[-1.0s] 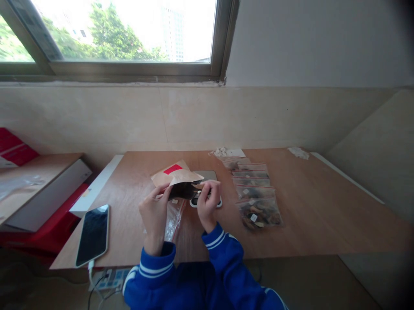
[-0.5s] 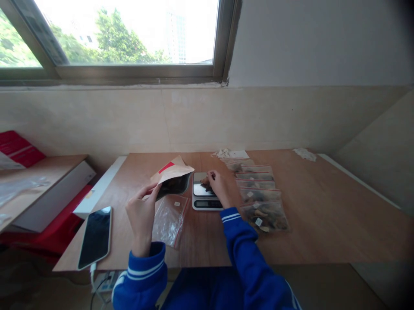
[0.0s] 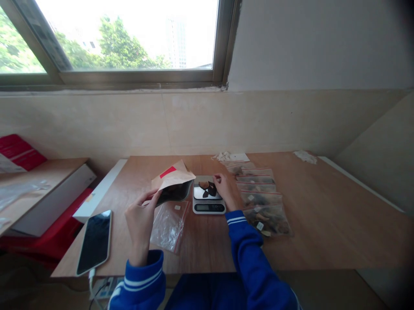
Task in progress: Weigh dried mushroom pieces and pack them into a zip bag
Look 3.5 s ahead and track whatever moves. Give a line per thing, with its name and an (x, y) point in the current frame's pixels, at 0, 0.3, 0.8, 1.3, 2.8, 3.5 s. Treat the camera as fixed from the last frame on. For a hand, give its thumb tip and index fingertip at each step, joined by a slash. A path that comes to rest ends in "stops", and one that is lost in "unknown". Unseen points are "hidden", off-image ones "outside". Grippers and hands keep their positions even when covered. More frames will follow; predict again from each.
brown paper pouch with red label: (173, 181) (173, 182) (172, 182) (173, 183) (176, 189) (163, 185)
left hand: (160, 191)/(158, 192) (159, 194)/(157, 193) (158, 194)/(157, 194) (158, 196)/(157, 196) (168, 209)/(166, 203) (146, 205)/(142, 201)
right hand: (215, 177)/(214, 177) (210, 193)/(208, 190) (206, 196)/(206, 193) (212, 189)/(209, 184) unknown

